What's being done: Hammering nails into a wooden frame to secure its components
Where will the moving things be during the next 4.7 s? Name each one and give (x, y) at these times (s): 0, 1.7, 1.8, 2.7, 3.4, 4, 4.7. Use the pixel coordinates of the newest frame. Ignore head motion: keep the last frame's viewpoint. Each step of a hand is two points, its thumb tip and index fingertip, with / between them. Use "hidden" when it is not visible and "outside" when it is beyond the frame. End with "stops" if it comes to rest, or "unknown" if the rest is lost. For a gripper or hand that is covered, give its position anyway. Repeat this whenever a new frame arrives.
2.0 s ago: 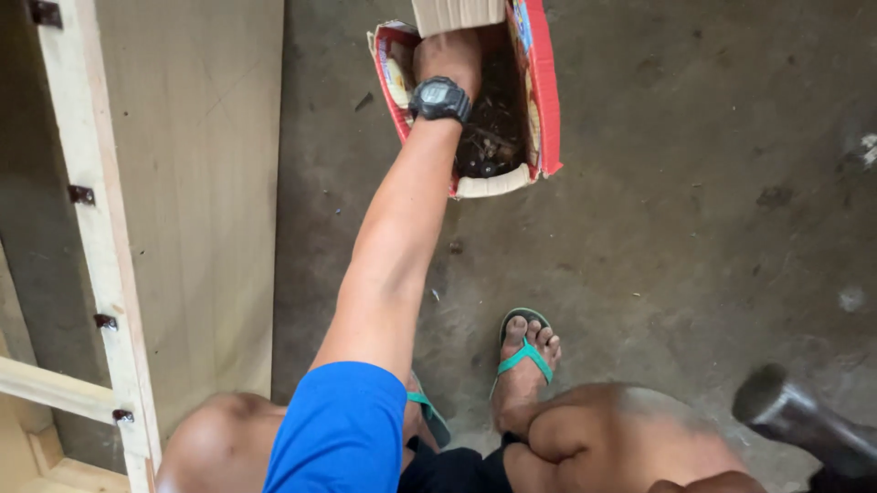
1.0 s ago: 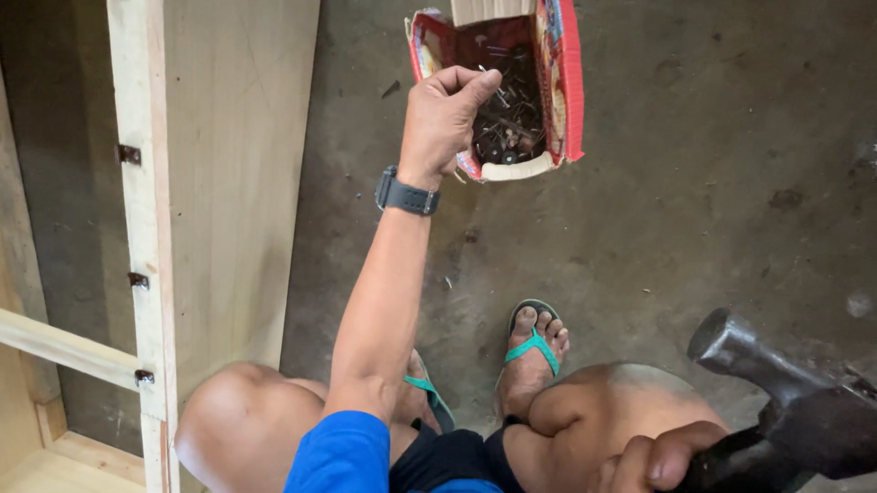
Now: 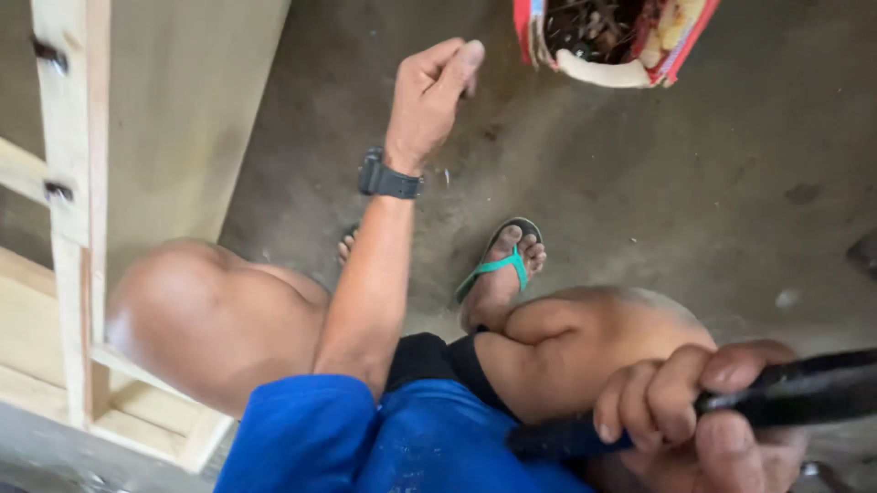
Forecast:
claw hammer with black handle: (767, 401) hidden hidden outside outside outside outside
left hand: (476, 47)/(460, 93) (54, 313)/(54, 304) (59, 316)/(45, 299) (41, 308)/(19, 302) (44, 297)/(20, 292) (39, 298)/(22, 289) (20, 339)/(17, 320)

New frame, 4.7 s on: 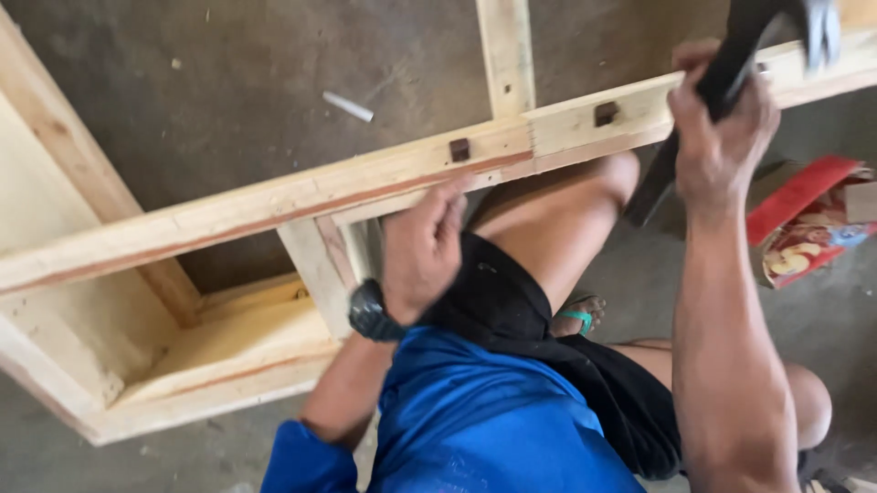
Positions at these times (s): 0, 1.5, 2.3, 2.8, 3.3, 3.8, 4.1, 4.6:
claw hammer with black handle: (726, 75) (652, 315) (634, 326) (646, 332) (652, 335) (654, 333) (652, 323) (543, 233)
small metal nail: hidden (589, 324) (469, 189) (466, 187) (469, 185) (470, 185) (469, 183) (461, 182)
left hand: (461, 201)/(474, 179) (578, 309)/(577, 303) (468, 198)/(463, 192) (468, 193)/(464, 183) (470, 192)/(464, 182) (471, 191)/(465, 183) (473, 190)/(467, 183) (468, 183)/(460, 188)
right hand: (678, 94)/(679, 94) (596, 308)/(596, 315) (594, 344)/(599, 348) (605, 346)/(612, 352) (610, 346)/(616, 355) (612, 345)/(618, 352) (612, 337)/(618, 344) (558, 293)/(568, 266)

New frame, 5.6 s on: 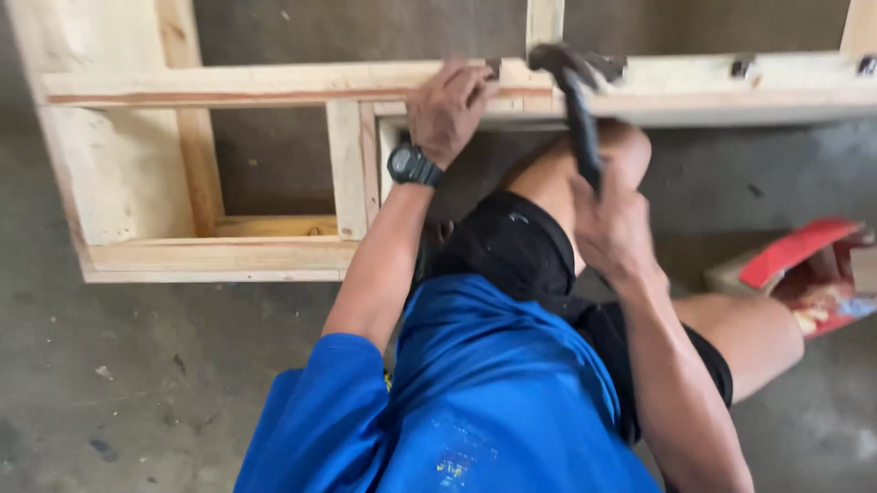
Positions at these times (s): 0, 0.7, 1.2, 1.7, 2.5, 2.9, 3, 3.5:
claw hammer with black handle: (581, 120) hidden hidden (543, 113) (543, 103) (522, 103) (552, 92) (567, 111)

